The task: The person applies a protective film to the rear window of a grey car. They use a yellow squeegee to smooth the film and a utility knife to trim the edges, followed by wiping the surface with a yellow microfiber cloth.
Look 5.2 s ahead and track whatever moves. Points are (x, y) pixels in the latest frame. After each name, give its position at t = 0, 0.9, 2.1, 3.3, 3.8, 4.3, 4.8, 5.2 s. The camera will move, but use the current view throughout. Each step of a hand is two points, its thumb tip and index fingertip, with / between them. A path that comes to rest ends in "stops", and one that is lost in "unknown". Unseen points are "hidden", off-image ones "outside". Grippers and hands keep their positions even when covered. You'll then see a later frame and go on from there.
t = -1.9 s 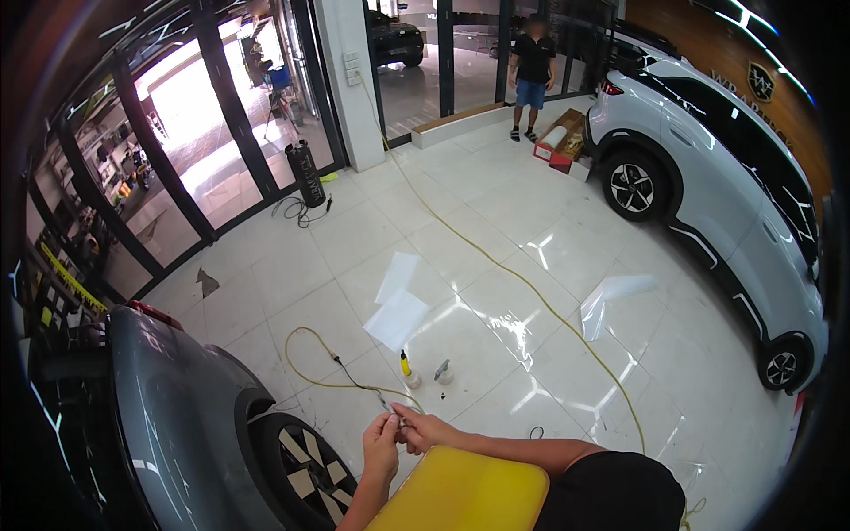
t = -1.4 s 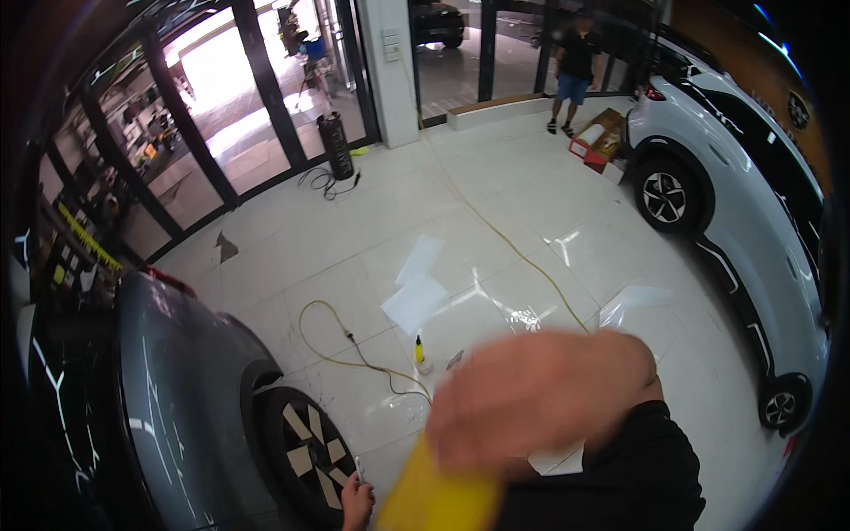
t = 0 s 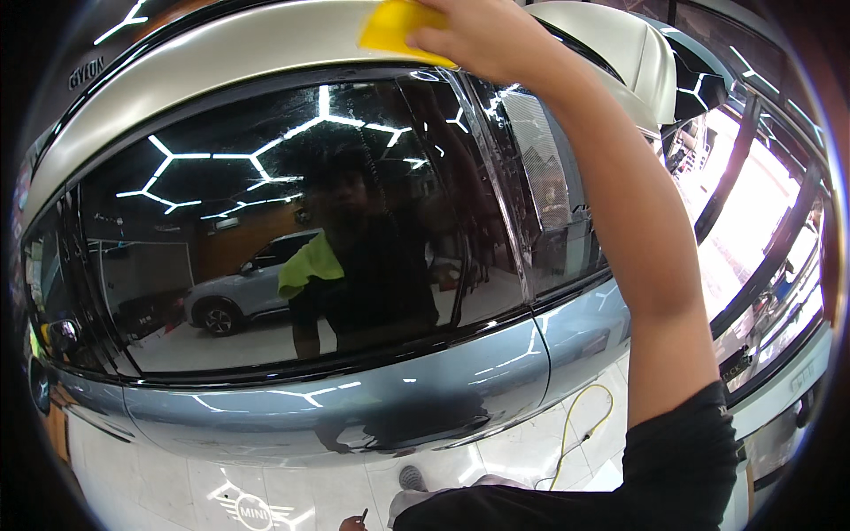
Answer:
yellow squeegee: (405, 32) (465, 283) (485, 248) (463, 236) (405, 83) (468, 343) (477, 310) (355, 511)
slim metal utility knife: (363, 519) outside outside outside (369, 530) outside outside (328, 516)
left hand: (369, 523)/(369, 515) outside outside outside/(368, 530) outside/(376, 529) outside outside (355, 522)/(349, 506)
right hand: (422, 44)/(413, 25) (481, 268)/(469, 258) (499, 252)/(499, 240) (487, 236)/(468, 223) (440, 92)/(413, 78) (481, 346)/(469, 330) (484, 322)/(474, 312) (379, 530)/(369, 511)

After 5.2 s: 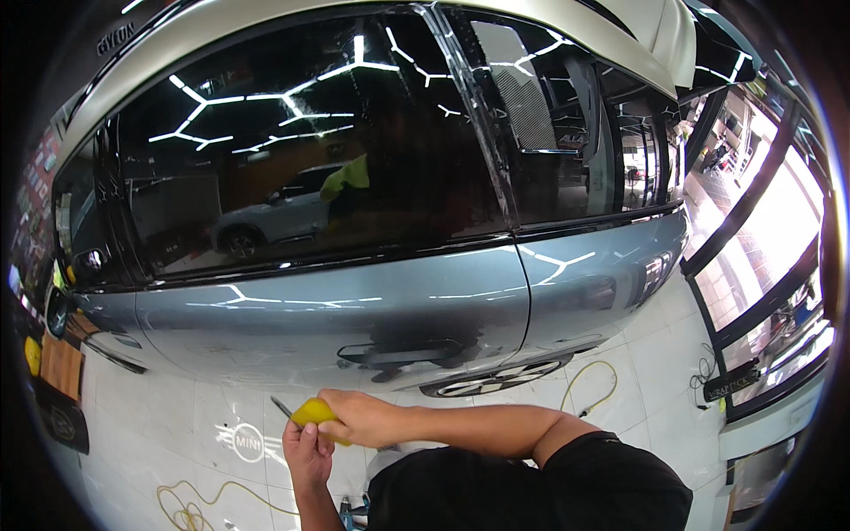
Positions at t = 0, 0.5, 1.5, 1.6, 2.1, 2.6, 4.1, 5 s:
yellow squeegee: (319, 418) (239, 396) (266, 431) (268, 434) (260, 442) (233, 443) (312, 406) (392, 287)
slim metal utility knife: (287, 412) (267, 423) (242, 436) (245, 440) (237, 448) (216, 455) (279, 409) (493, 81)
yellow microfiber cloth: hidden (322, 433) (420, 141) (450, 183) (345, 60) (485, 167) hidden hidden
left hand: (309, 422)/(311, 406) (241, 419)/(248, 414) (250, 433)/(258, 427) (256, 439)/(263, 433) (248, 448)/(254, 443) (221, 449)/(228, 443) (291, 406)/(293, 387) (376, 283)/(388, 265)
right hand: (326, 430)/(322, 407) (374, 400)/(350, 404) (416, 171)/(400, 129) (444, 218)/(439, 184) (340, 68)/(332, 49) (475, 64)/(480, 22) (501, 457)/(471, 472) (502, 106)/(484, 89)

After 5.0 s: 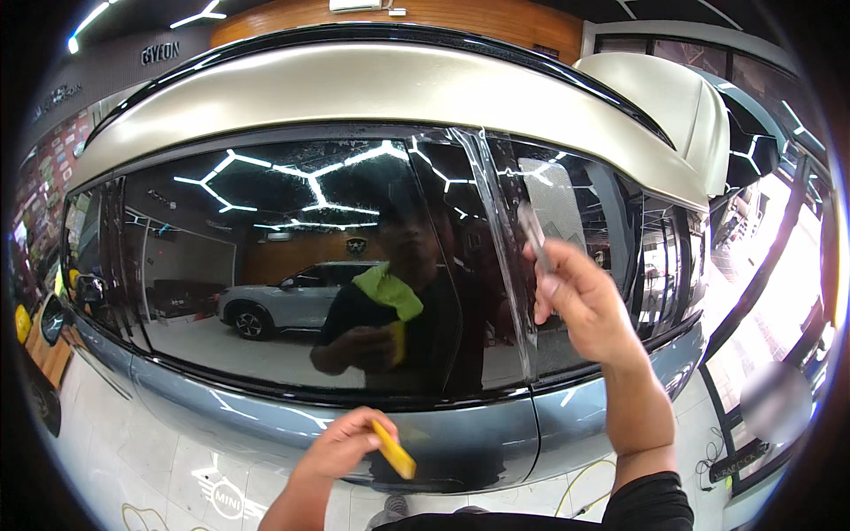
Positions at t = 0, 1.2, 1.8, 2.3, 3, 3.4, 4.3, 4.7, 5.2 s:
yellow squeegee: (393, 450) (413, 232) (409, 232) (410, 230) (411, 231) (412, 230) (412, 230) (427, 229) (387, 224)
slim metal utility knife: (537, 244) (474, 142) (465, 141) (465, 141) (477, 144) (490, 146) (515, 148) (530, 154) (529, 126)
left hand: (377, 443)/(392, 428) (420, 204)/(416, 155) (417, 206)/(413, 156) (415, 207)/(414, 156) (412, 205)/(412, 156) (411, 205)/(412, 155) (411, 202)/(413, 154) (415, 201)/(423, 153) (378, 176)/(382, 131)
right hand: (544, 281)/(525, 254) (515, 154)/(498, 136) (509, 153)/(489, 137) (508, 155)/(490, 140) (519, 154)/(496, 138) (531, 156)/(509, 141) (555, 161)/(536, 146) (561, 165)/(542, 150) (537, 159)/(533, 149)

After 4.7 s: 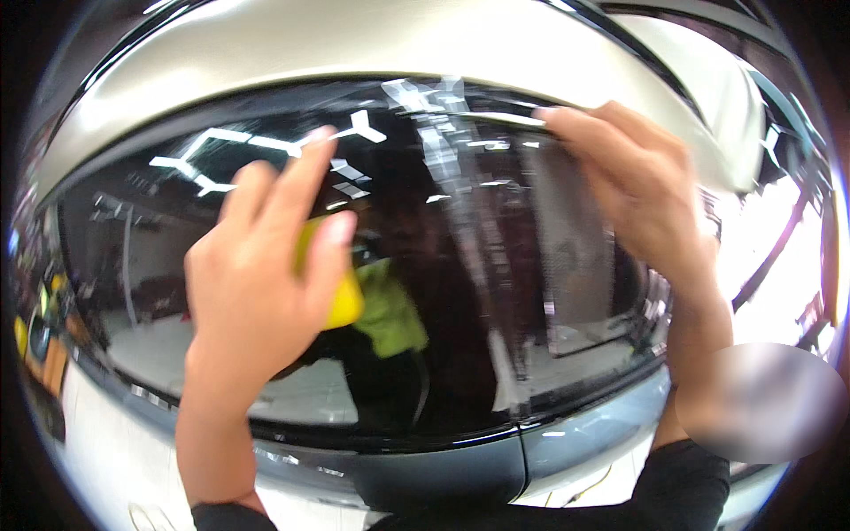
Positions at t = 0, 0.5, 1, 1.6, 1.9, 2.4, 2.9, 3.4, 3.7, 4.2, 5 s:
yellow squeegee: (332, 273) (268, 270) (273, 285) (318, 289) (320, 287) (297, 325) (294, 458) (290, 495) stops
slim metal utility knife: (521, 121) (520, 70) (470, 84) (492, 85) (491, 87) (477, 104) (461, 182) (452, 204) (457, 215) (462, 250) (476, 306)
left hand: (312, 222)/(312, 136) (244, 188)/(246, 109) (285, 218)/(302, 114) (330, 212)/(353, 105) (330, 214)/(357, 106) (301, 270)/(288, 151) (293, 422)/(267, 364) (288, 463)/(274, 423) (285, 464)/(274, 432) stops
right hand: (575, 142)/(543, 115) (534, 132)/(527, 113) (571, 116)/(541, 84) (578, 123)/(548, 89) (574, 126)/(548, 90) (571, 162)/(552, 123) (501, 246)/(513, 227) (472, 254)/(484, 233) (473, 257)/(475, 229) (481, 293)/(485, 265) (491, 340)/(489, 316)

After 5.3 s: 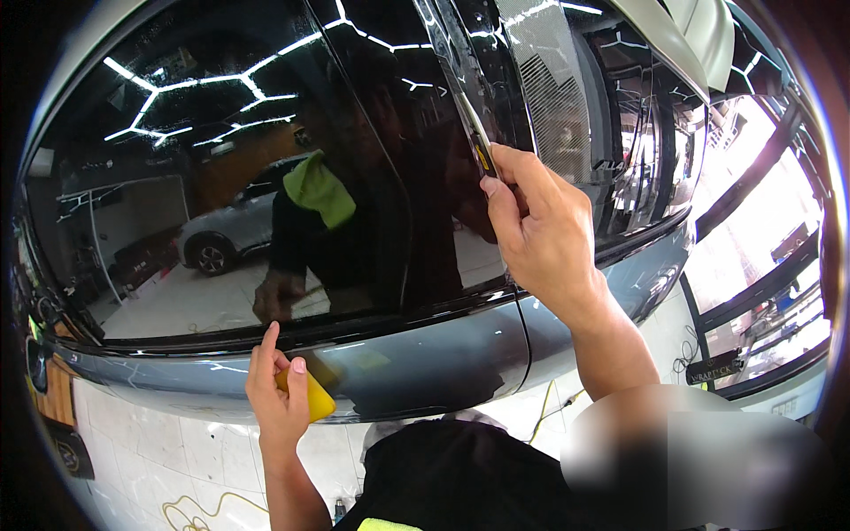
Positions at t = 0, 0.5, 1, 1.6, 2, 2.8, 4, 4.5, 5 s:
slim metal utility knife: (479, 147) (488, 176) (496, 197) (502, 231) (509, 247) (518, 266) (526, 283) (528, 290) hidden
left hand: (296, 361)/(279, 327) (295, 361)/(276, 327) (293, 361)/(276, 327) (294, 361)/(274, 326) (294, 362)/(273, 326) (288, 360)/(267, 324) (283, 354)/(261, 317) (278, 351)/(256, 313) (276, 349)/(255, 312)
right hand: (497, 182)/(491, 155) (499, 212)/(501, 181) (508, 228)/(506, 205) (511, 259)/(510, 234) (516, 272)/(514, 248) (523, 290)/(522, 267) (530, 310)/(529, 286) (535, 319)/(532, 295) unknown

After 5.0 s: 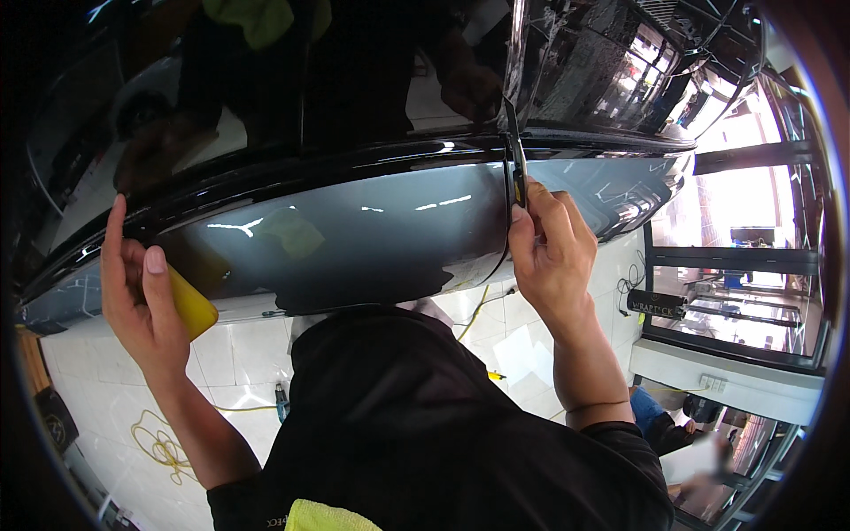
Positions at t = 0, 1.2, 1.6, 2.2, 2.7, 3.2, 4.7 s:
yellow squeegee: (183, 304) (176, 300) (175, 300) (179, 300) (175, 296) (184, 305) (442, 244)
slim metal utility knife: hidden (517, 189) (520, 193) (522, 204) (533, 204) (589, 187) (494, 203)
left hand: (152, 249)/(127, 199) (143, 247)/(117, 199) (144, 245)/(119, 198) (146, 246)/(120, 199) (140, 242)/(116, 194) (148, 253)/(132, 198) (445, 201)/(467, 189)

